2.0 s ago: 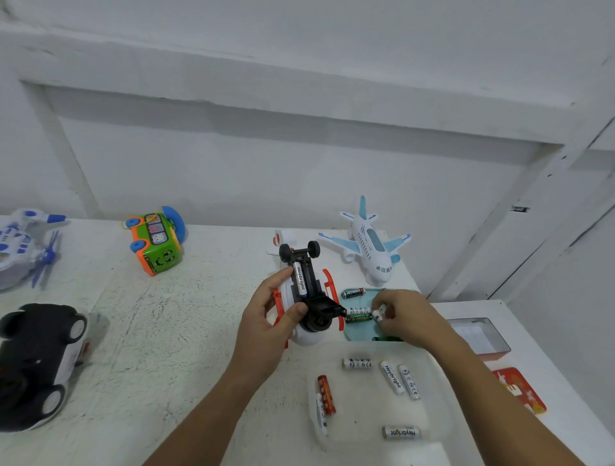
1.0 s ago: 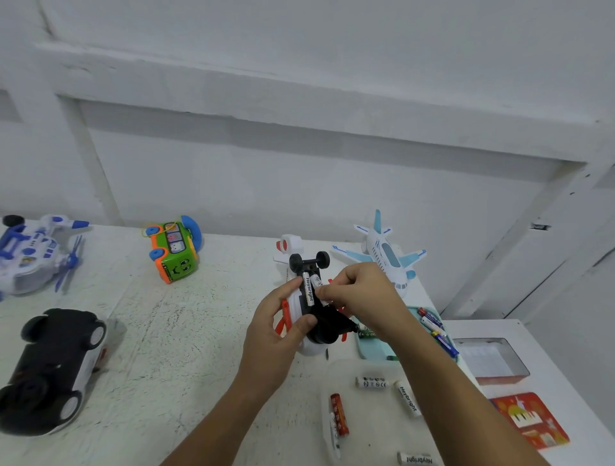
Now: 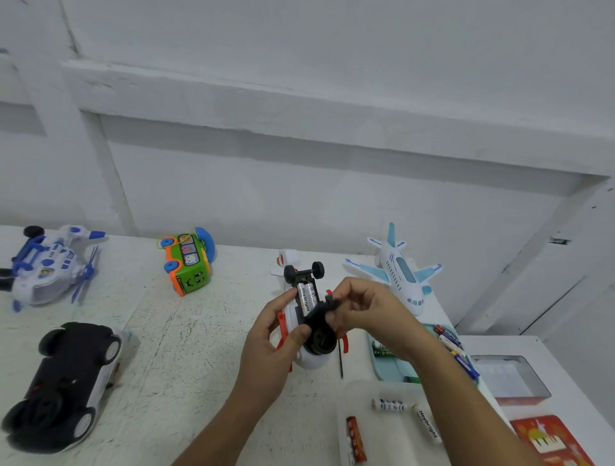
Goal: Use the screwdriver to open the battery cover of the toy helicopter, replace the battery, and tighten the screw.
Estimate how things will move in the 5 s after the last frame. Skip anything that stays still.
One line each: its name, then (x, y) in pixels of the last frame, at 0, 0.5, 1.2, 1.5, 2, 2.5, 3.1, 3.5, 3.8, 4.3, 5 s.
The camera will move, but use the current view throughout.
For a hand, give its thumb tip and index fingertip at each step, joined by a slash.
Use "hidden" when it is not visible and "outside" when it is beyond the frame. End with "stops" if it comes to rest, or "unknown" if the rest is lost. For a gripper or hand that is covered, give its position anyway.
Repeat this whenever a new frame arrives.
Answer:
red and white toy helicopter: (309, 316) (304, 311) (296, 310) (296, 309) (302, 311) (304, 312) (307, 314) (309, 317) (311, 315) (308, 314) (285, 302)
red-handled screwdriver: (341, 363) (341, 363) (341, 363) (333, 333) (347, 229) (345, 233) (348, 238) (343, 243) (351, 240) (339, 241) (342, 283)
left hand: (302, 326)/(297, 292) (301, 322)/(292, 286) (290, 321)/(283, 288) (290, 320)/(283, 288) (297, 318)/(289, 288) (300, 317)/(291, 288) (304, 320)/(295, 290) (304, 323)/(298, 293) (305, 322)/(297, 292) (302, 320)/(295, 290) (281, 313)/(271, 282)
right hand: (324, 323)/(330, 308) (309, 289)/(316, 289) (327, 306)/(328, 293) (323, 321)/(321, 297) (348, 230)/(373, 199) (344, 226)/(372, 199) (338, 237)/(361, 207) (341, 236)/(341, 204) (324, 233)/(339, 204) (321, 233)/(334, 198) (341, 281)/(344, 246)

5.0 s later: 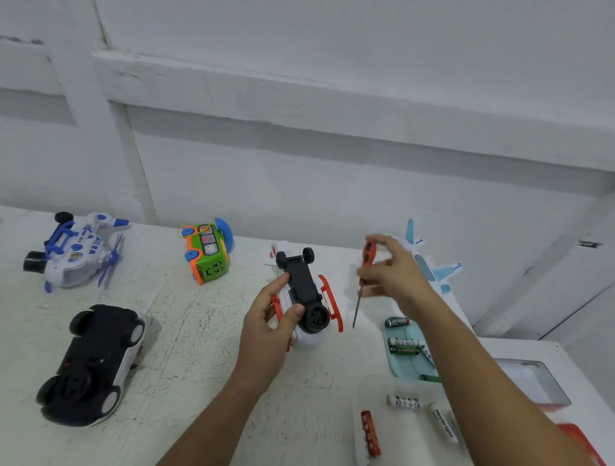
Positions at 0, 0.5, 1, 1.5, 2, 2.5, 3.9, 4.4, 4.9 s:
red and white toy helicopter: (304, 294) (302, 294) (300, 288) (296, 282) (296, 268) (297, 253) (304, 248) (299, 251) (296, 253)
red-handled screwdriver: (363, 277) (352, 335) (351, 346) stops
left hand: (299, 305)/(291, 274) (295, 304)/(288, 273) (295, 295)/(289, 258) (288, 286)/(286, 255) (270, 285)/(282, 251) (291, 272)/(281, 244) (298, 263)/(293, 243) (291, 264)/(286, 246) (293, 271)/(280, 244)
right hand: (359, 275)/(363, 240) (343, 332)/(341, 296) (337, 295)/(337, 294) (318, 282)/(305, 290) (316, 275)/(313, 275) (304, 275)/(324, 251) (301, 260)/(316, 237) (298, 260)/(313, 241) (298, 268)/(321, 258)

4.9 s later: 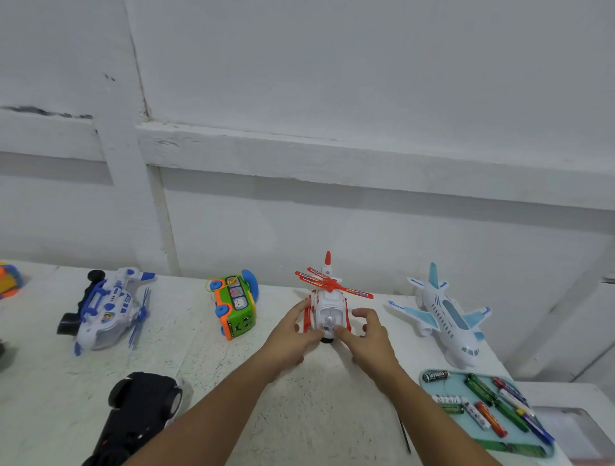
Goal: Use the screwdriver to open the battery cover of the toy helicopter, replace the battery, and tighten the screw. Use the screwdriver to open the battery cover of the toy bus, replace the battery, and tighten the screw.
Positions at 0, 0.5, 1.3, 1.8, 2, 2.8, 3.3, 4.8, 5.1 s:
red-handled screwdriver: (404, 432) (404, 432) (404, 432) (404, 432) (404, 432) (404, 432) (404, 432) (404, 379) (407, 384)
green and orange toy bus: (234, 305) (231, 289) (245, 294) (277, 281) (301, 304) (339, 395) (343, 405) stops
green battery cover: hidden hidden hidden (264, 266) (290, 290) (335, 389) stops
left hand: (327, 325)/(310, 296) (255, 312)/(254, 305) (217, 315)/(230, 292) (282, 312)/(253, 250) (314, 340)/(275, 266) (382, 452)/(327, 368) (384, 461)/(325, 373) (380, 455)/(331, 380) (382, 458)/(332, 381)
right hand: (331, 321)/(352, 308) (287, 318)/(292, 304) (230, 313)/(246, 291) (291, 306)/(285, 276) (322, 336)/(307, 300) (370, 419)/(346, 409) (389, 388)/(385, 345) (389, 358)/(414, 318) (387, 360)/(411, 314)

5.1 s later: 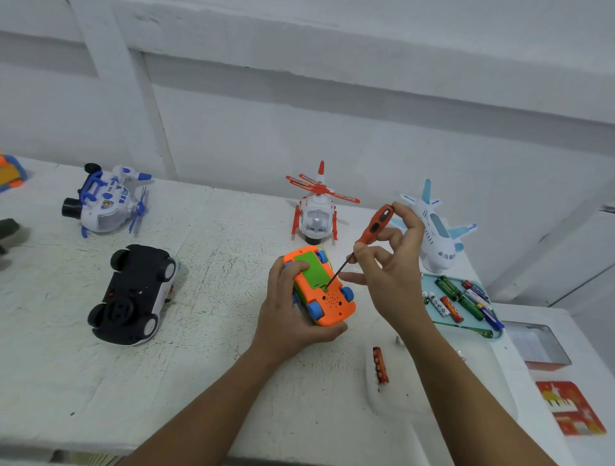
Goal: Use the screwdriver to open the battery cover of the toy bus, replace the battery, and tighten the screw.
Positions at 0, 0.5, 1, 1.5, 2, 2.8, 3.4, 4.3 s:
red-handled screwdriver: (363, 240) (350, 248) (345, 253) (345, 254) (383, 259) (369, 259) (365, 264) (373, 253)
green and orange toy bus: (319, 286) (320, 287) (319, 286) (320, 286) (316, 282) (309, 275) (306, 274) (314, 279)
green battery cover: (312, 270) (313, 271) (312, 271) (313, 271) (309, 265) (300, 260) (297, 259) (306, 265)
left hand: (344, 320)/(308, 262) (344, 321)/(308, 264) (342, 319)/(308, 263) (343, 319)/(307, 263) (342, 316)/(308, 261) (335, 303)/(299, 264) (336, 303)/(298, 261) (342, 316)/(306, 265)
right hand: (358, 242)/(386, 201) (343, 245)/(355, 211) (364, 235)/(349, 199) (366, 236)/(344, 203) (364, 260)/(405, 221) (354, 262)/(394, 231) (352, 266)/(393, 246) (359, 254)/(401, 214)

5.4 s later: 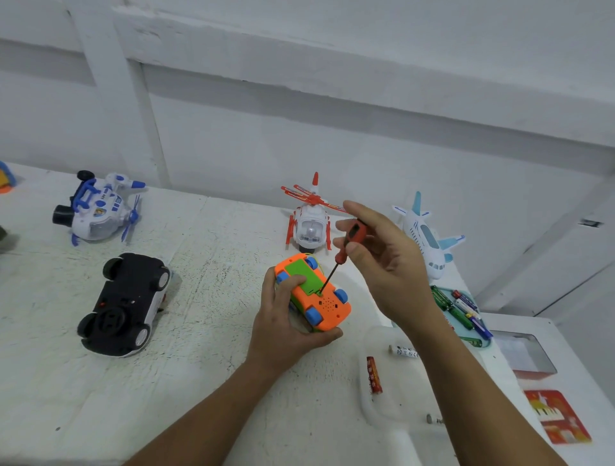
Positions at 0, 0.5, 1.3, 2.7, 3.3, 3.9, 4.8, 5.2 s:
red-handled screwdriver: (344, 253) (341, 256) (338, 254) (365, 269) (366, 272) (355, 256) (350, 273) (377, 271)
green battery cover: (306, 277) (305, 277) (305, 277) (295, 268) (298, 266) (304, 270) (316, 278) (349, 279)
left hand: (339, 329)/(303, 277) (340, 329)/(302, 275) (339, 327)/(301, 274) (333, 314)/(294, 270) (334, 319)/(290, 276) (338, 326)/(300, 275) (342, 330)/(306, 283) (343, 329)/(305, 282)
right hand: (349, 241)/(343, 204) (360, 225)/(337, 211) (349, 231)/(336, 202) (345, 272)/(390, 241) (348, 272)/(397, 243) (334, 257)/(352, 221) (332, 285)/(339, 248) (365, 280)/(372, 247)

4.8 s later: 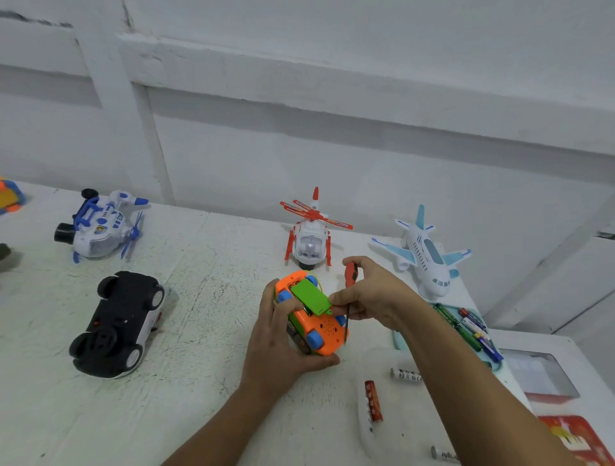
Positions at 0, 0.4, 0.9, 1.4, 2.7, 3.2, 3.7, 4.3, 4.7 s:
red-handled screwdriver: (349, 291) (378, 288) (383, 283) (435, 255) (540, 342) (491, 361) (480, 360) (521, 369) (522, 369)
green and orange toy bus: (311, 313) (310, 311) (322, 311) (387, 324) (442, 381) (426, 372) (429, 374) (436, 381) (425, 370)
green battery cover: (311, 297) (348, 297) (350, 307) stops
green AA battery: hidden (306, 293) (320, 292) (399, 306) (479, 388) outside stops
green AA battery: hidden (297, 298) (308, 296) (379, 306) (445, 364) (427, 357) (431, 359) (462, 388) (491, 445)
left hand: (337, 353)/(302, 302) (339, 352)/(300, 301) (349, 359)/(304, 281) (409, 383)/(363, 281) (453, 436)/(446, 332) (443, 431)/(409, 316) (443, 435)/(421, 322) (442, 436)/(440, 326) (444, 435)/(408, 315)
right hand: (330, 304)/(337, 265) (366, 298)/(373, 263) (363, 285)/(386, 247) (408, 264)/(460, 219) (510, 346)/(567, 302) (465, 365)/(525, 329) (458, 359)/(504, 326) (495, 365)/(557, 333) (512, 358)/(558, 326)

